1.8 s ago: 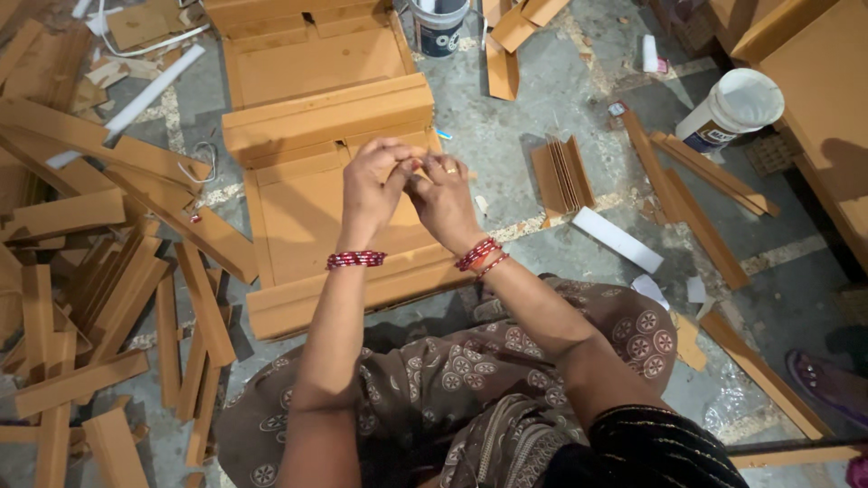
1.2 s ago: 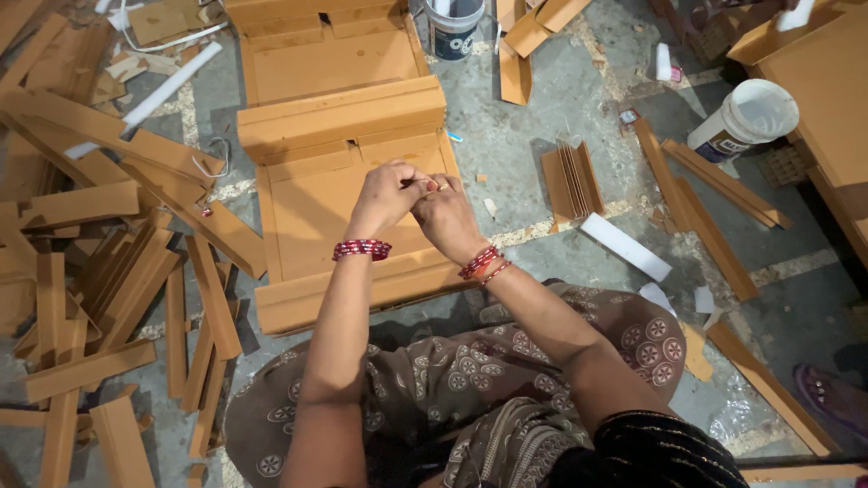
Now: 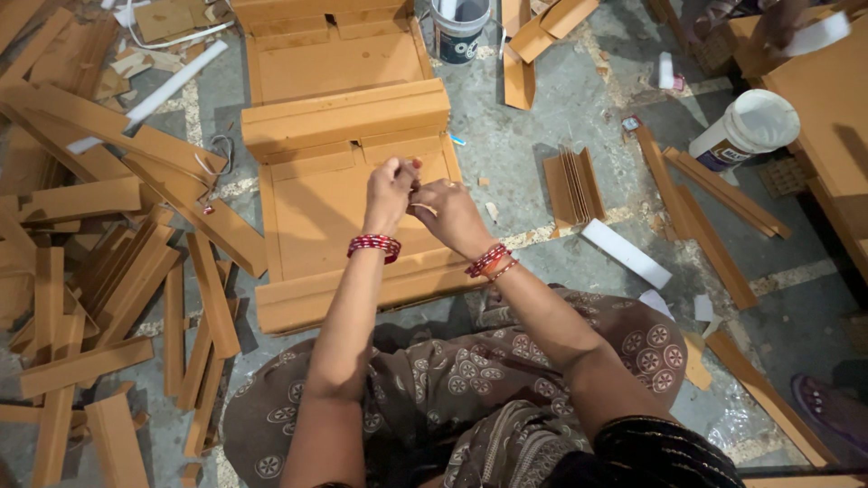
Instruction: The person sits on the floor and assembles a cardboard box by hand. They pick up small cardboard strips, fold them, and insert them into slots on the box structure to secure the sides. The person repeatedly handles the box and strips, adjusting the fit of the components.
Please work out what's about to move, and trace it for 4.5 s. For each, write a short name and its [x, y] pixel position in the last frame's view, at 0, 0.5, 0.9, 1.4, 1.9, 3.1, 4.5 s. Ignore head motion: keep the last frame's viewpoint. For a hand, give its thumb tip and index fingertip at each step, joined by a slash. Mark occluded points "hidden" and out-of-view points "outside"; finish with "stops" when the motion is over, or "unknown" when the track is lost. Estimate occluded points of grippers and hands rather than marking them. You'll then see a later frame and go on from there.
left hand: [413, 161]/[418, 169] [419, 151]/[427, 149] [449, 176]/[457, 158] [435, 166]/[436, 162] [401, 142]/[408, 124] [500, 203]/[503, 168] [463, 182]/[470, 174]
right hand: [416, 210]/[414, 205] [434, 175]/[437, 169] [450, 166]/[452, 134] [454, 160]/[450, 151] [416, 198]/[413, 159] [489, 146]/[483, 118] [461, 174]/[440, 163]

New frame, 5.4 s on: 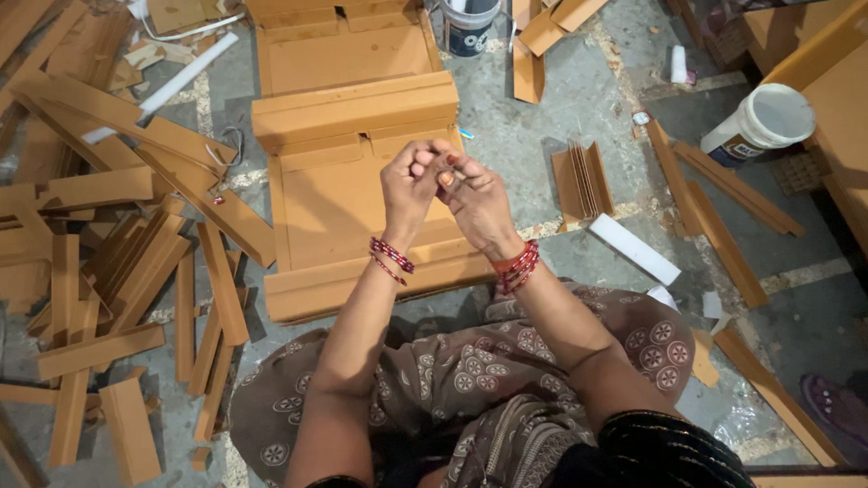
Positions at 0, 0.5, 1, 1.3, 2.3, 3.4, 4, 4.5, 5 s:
left hand: [447, 154]/[444, 149] [452, 165]/[445, 158] [451, 165]/[435, 168] [444, 163]/[432, 168] [409, 154]/[421, 133] [425, 147]/[424, 146] [438, 155]/[433, 158] [425, 182]/[427, 179] [438, 168]/[436, 168]
right hand: [445, 174]/[437, 147] [452, 172]/[442, 167] [457, 169]/[441, 168] [442, 186]/[431, 160] [454, 171]/[445, 132] [439, 180]/[422, 176] [434, 200]/[428, 204] [432, 212]/[422, 218] [441, 194]/[434, 204]

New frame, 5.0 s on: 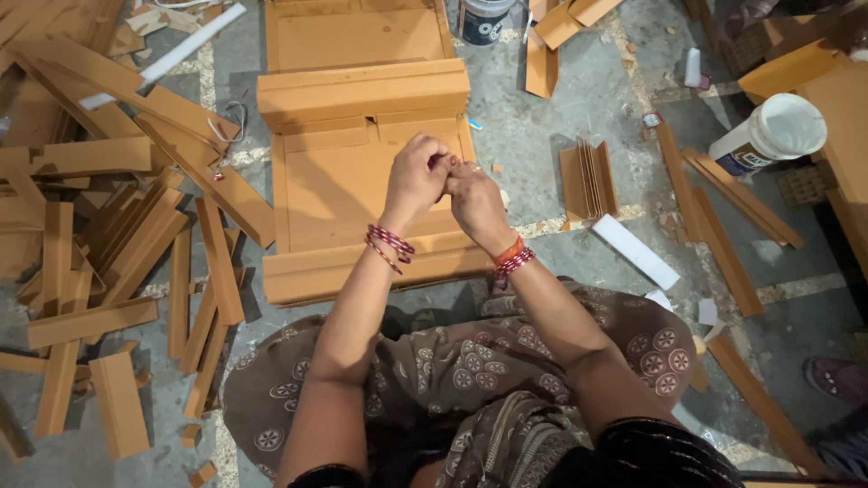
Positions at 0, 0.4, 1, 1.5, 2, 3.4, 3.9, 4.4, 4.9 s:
long folded cardboard strip: [220, 260] [220, 260] [220, 260] [220, 260] [206, 236] [205, 60] stops
left hand: [449, 158]/[447, 157] [434, 143]/[438, 146] [297, 216]/[298, 219] [225, 325]/[211, 331] [235, 276]/[211, 279] [212, 411]/[191, 442] [223, 328]/[202, 338] [216, 301]/[186, 300] [178, 397]/[160, 420]
right hand: [450, 185]/[442, 194] [452, 188]/[434, 189] [286, 483]/[186, 396] [324, 348]/[247, 254] [392, 212]/[383, 183] [389, 254]/[384, 246] stops

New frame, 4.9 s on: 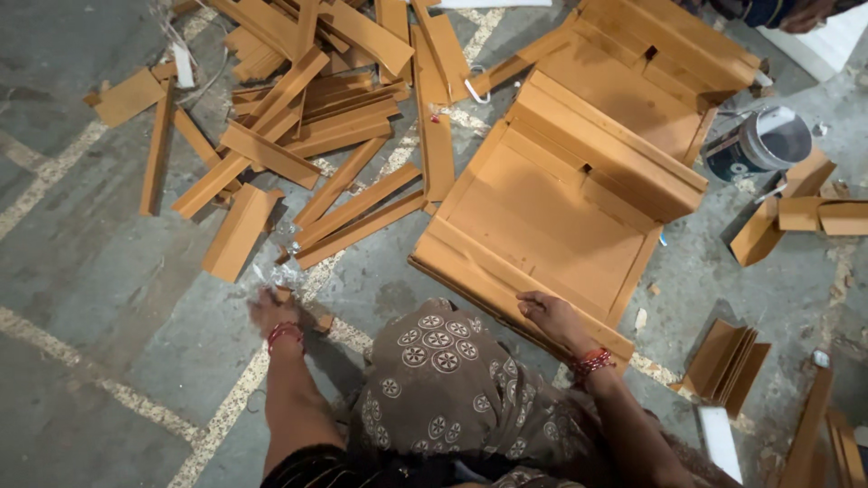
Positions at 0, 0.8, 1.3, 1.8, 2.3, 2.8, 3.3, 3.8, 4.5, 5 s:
left hand: [278, 286]/[252, 291] [447, 194]/[444, 183] [561, 218]/[561, 213] [566, 258]/[562, 252] [488, 266]/[481, 256] [482, 242]/[481, 238] [519, 281]/[509, 242] [502, 300]/[490, 296] [511, 318]/[504, 292] [488, 284]/[480, 267]
right hand: [522, 306]/[522, 296] [528, 322]/[527, 312] [587, 320]/[589, 314] [602, 306]/[602, 298] [632, 345]/[634, 341] [696, 359]/[686, 363] [643, 353]/[668, 357] [557, 344]/[585, 329] [526, 338]/[549, 316] [583, 360]/[600, 336]

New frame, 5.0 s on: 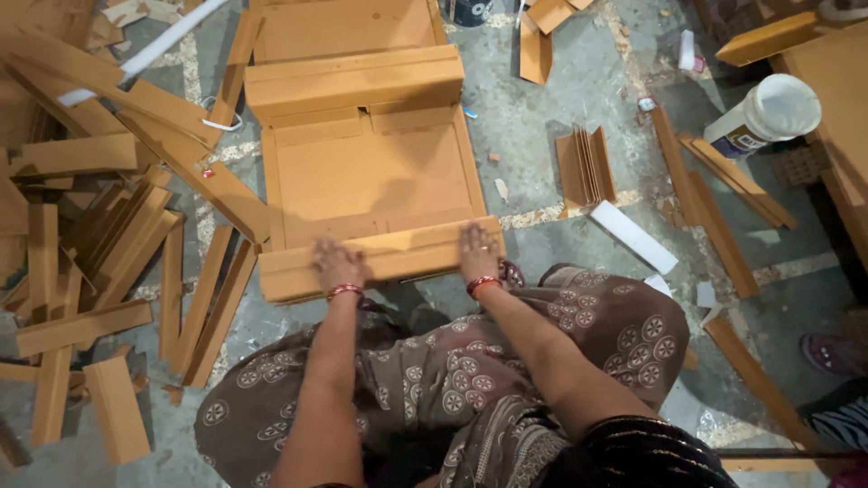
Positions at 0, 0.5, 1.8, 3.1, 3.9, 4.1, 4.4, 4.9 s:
left hand: [354, 251]/[338, 241] [425, 259]/[415, 236] [348, 238]/[306, 233] [348, 240]/[313, 228] [349, 239]/[319, 227] stops
right hand: [468, 250]/[466, 222] [428, 259]/[425, 234] [460, 259]/[460, 241] [493, 236]/[493, 239] [507, 233]/[506, 238] [510, 234]/[515, 240] [492, 225]/[496, 229] [480, 222]/[484, 225]

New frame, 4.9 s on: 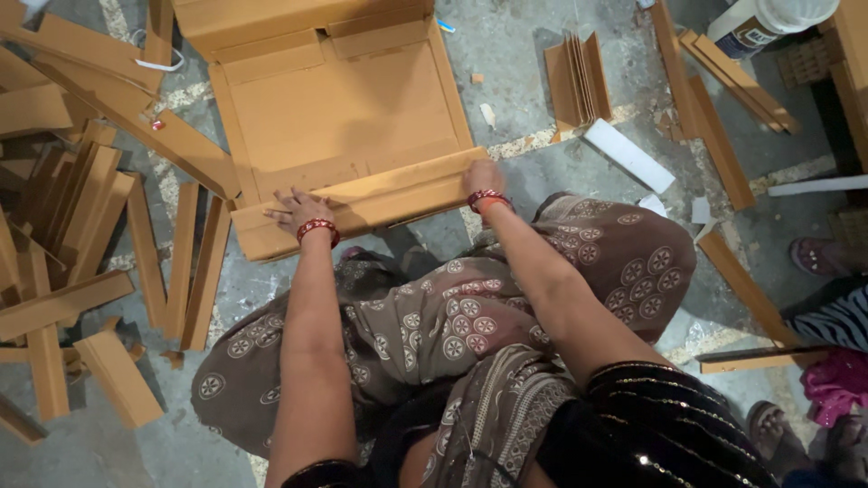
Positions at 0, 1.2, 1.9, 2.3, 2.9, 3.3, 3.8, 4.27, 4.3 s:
left hand: [327, 199]/[292, 186] [297, 201]/[272, 202] [297, 203]/[259, 200] [398, 204]/[384, 179] [329, 207]/[326, 212] [383, 202]/[365, 180] [269, 221]/[230, 229] [378, 197]/[364, 176] [377, 195]/[365, 174]
right hand: [468, 166]/[473, 169] [458, 159]/[462, 162] [447, 161]/[451, 167] [396, 207]/[394, 182] [413, 199]/[426, 166] [400, 220]/[399, 180] [448, 190]/[472, 157] [388, 201]/[394, 171] [386, 198]/[391, 170]

